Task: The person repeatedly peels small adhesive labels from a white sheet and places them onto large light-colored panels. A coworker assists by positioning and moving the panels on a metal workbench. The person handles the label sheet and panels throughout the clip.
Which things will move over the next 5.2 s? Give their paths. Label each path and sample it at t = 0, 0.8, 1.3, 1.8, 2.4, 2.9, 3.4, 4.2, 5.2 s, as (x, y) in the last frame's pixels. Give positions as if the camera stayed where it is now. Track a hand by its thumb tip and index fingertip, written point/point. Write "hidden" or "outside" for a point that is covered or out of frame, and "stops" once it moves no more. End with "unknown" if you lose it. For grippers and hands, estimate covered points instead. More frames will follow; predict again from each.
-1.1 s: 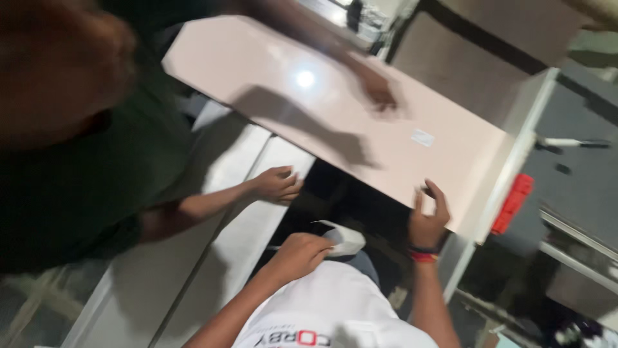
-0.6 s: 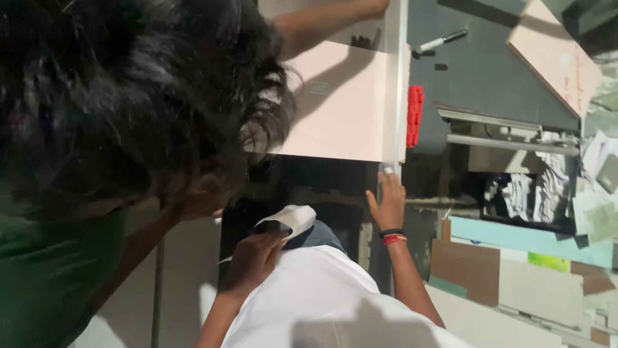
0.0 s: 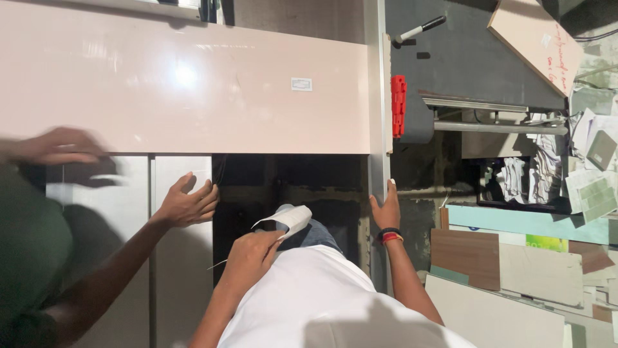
white label sheet: (290, 219) (287, 218) (290, 219) (293, 219) (293, 215) (292, 211) (271, 201) (266, 227) (259, 228)
left hand: (280, 242)/(281, 234) (281, 242)/(282, 232) (281, 244)/(282, 234) (283, 241)/(283, 232) (283, 233)/(284, 225) (279, 226)/(280, 218) (242, 208)/(249, 202) (243, 240)/(246, 213) (270, 237)/(269, 223)
right hand: (371, 195)/(391, 177) (372, 193)/(389, 176) (372, 192)/(390, 176) (371, 192)/(390, 176) (372, 187)/(390, 171) (372, 184)/(391, 169) (375, 178)/(393, 162) (288, 248)/(283, 198) (279, 228)/(275, 222)

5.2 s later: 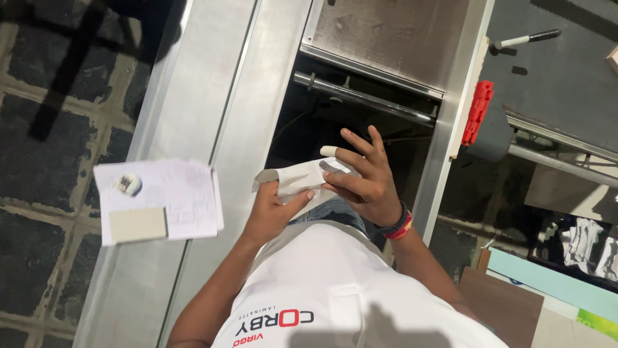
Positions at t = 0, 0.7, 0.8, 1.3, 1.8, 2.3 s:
white label sheet: (304, 184) (308, 169) (307, 165) (309, 169) (311, 166) (315, 171)
left hand: (311, 196)/(313, 184) (307, 196)/(302, 199) (308, 197)/(302, 199) (310, 192)/(313, 186) (309, 194)/(314, 190) (312, 197)/(314, 193)
right hand: (323, 189)/(323, 179) (325, 186)/(323, 179) (326, 186)/(324, 179) (323, 187)/(326, 170) (324, 182)/(325, 174) (332, 180)/(331, 174)

